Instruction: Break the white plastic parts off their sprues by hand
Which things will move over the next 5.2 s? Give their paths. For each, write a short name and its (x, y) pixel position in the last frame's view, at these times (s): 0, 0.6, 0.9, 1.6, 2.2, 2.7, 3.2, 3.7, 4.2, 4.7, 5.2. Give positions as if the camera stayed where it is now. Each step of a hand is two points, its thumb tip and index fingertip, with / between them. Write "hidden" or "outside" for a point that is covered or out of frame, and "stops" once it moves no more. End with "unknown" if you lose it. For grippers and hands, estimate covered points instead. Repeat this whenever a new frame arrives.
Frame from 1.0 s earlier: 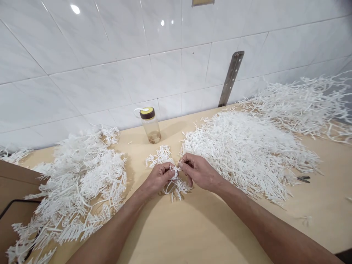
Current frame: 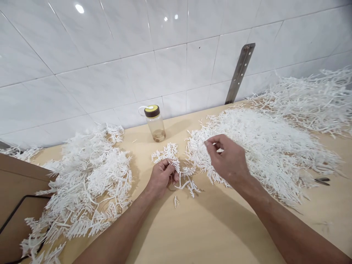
right hand: (207, 142)/(208, 145) (194, 154)/(197, 155) (192, 155)/(195, 156) (197, 151)/(196, 151) (181, 168)/(182, 170) (187, 166)/(185, 171) (212, 145)/(210, 147) (184, 165)/(183, 167) (184, 165)/(183, 168) (181, 163)/(185, 175) (184, 171)/(185, 173)

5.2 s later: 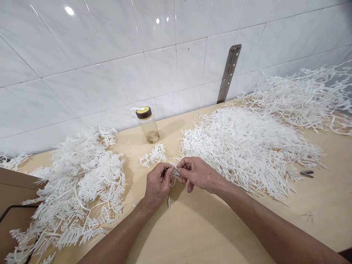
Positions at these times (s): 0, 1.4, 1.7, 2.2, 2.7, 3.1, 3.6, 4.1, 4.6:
white plastic sprue with parts: (175, 174) (175, 173) (175, 174) (174, 170) (172, 171) (173, 171) (175, 171) (172, 160) (171, 161)
left hand: (173, 169)/(175, 172) (171, 173)/(173, 178) (170, 175)/(173, 180) (169, 166)/(170, 169) (168, 161)/(167, 166) (171, 164)/(171, 170) (174, 165)/(174, 170) (169, 162)/(172, 163) (166, 160)/(171, 163)
right hand: (177, 171)/(178, 173) (181, 168)/(180, 174) (182, 166)/(181, 172) (195, 148)/(193, 146) (178, 165)/(177, 167) (177, 167)/(176, 169) (180, 166)/(175, 165) (171, 168)/(171, 179) (172, 161)/(174, 168)

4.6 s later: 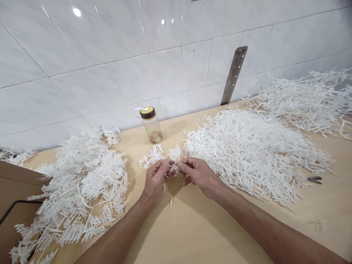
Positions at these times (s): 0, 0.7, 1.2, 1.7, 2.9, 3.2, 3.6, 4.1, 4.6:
white plastic sprue with parts: (174, 162) (176, 166) (176, 166) (177, 167) (173, 171) (175, 169) (173, 165) (172, 164) (175, 167)
left hand: (169, 161)/(174, 164) (176, 166)/(175, 175) (176, 165)/(173, 174) (178, 165)/(175, 175) (178, 166)/(169, 177) (178, 167)/(169, 178) (172, 163)/(167, 173) (172, 161)/(169, 172) (175, 163)/(172, 174)
right hand: (176, 162)/(177, 169) (178, 168)/(176, 166) (179, 170)/(178, 169) (179, 167)/(178, 170) (179, 168)/(179, 173) (199, 153)/(199, 157) (208, 146)/(209, 148) (176, 166)/(176, 171) (177, 168)/(176, 171)

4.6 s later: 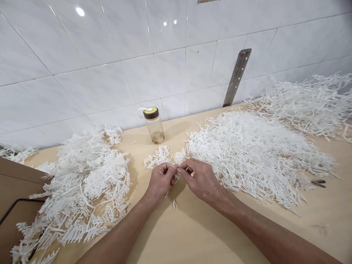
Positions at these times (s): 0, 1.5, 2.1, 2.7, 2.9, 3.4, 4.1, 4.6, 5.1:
white plastic sprue with parts: (178, 167) (171, 161) (172, 161) (175, 161) (175, 161) (175, 162) (155, 148) (151, 149) (165, 152)
left hand: (179, 163)/(175, 174) (169, 158)/(166, 169) (172, 159)/(169, 169) (177, 163)/(174, 172) (177, 163)/(175, 174) (177, 168)/(176, 174) (158, 154)/(157, 161) (155, 150)/(152, 158) (165, 156)/(162, 163)
right hand: (181, 169)/(179, 172) (199, 155)/(200, 158) (188, 163)/(187, 166) (179, 170)/(177, 172) (180, 171)/(179, 175) (179, 175)/(181, 177) (192, 160)/(192, 162) (152, 253)/(143, 214) (179, 163)/(178, 151)

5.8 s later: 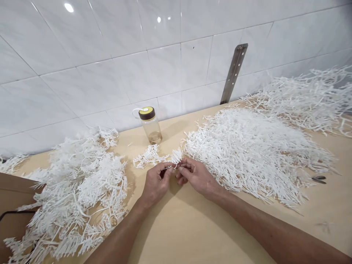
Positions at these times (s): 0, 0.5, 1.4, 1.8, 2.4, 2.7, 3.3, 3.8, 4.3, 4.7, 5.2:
white plastic sprue with parts: (175, 161) (178, 162) (180, 161) (184, 159) (181, 159) (181, 160) (179, 159) (175, 160) (173, 159) (176, 163) (176, 164)
left hand: (173, 169)/(176, 165) (172, 166)/(177, 170) (175, 169)/(177, 170) (167, 165)/(169, 165) (180, 167)/(171, 153) (181, 166)/(180, 163) (180, 163)/(176, 163) (176, 165)/(173, 165) (174, 161)/(169, 169) (175, 167)/(176, 166) (176, 162)/(173, 172)
right hand: (177, 168)/(176, 167) (176, 167)/(181, 172) (177, 169)/(182, 172) (179, 164)/(181, 169) (177, 167)/(182, 171) (178, 166)/(182, 171) (180, 161)/(180, 165) (182, 156)/(184, 169) (179, 159)/(179, 169) (180, 159)/(181, 168) (180, 168)/(178, 166)

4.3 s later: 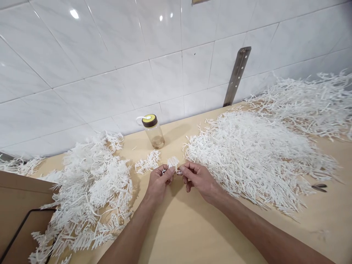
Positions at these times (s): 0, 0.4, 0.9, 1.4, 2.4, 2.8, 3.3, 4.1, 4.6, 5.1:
white plastic sprue with parts: (175, 166) (178, 169) (177, 170) (173, 168) (175, 168) (176, 170) (176, 172) (177, 174) stops
left hand: (175, 168)/(171, 174) (176, 174)/(178, 172) (177, 168)/(174, 177) (173, 164)/(170, 175) (176, 166)/(173, 177) (179, 169)/(173, 177) (177, 168)/(173, 178) (181, 170)/(172, 179) (183, 171)/(175, 181) (183, 173)/(176, 183)
right hand: (180, 166)/(180, 174) (181, 166)/(182, 174) (181, 174)/(179, 171) (179, 175)/(179, 178) (182, 175)/(180, 178) (183, 172)/(183, 176) (180, 172)/(184, 177) (181, 171)/(183, 177) (186, 171)/(184, 176) (186, 169)/(186, 174)

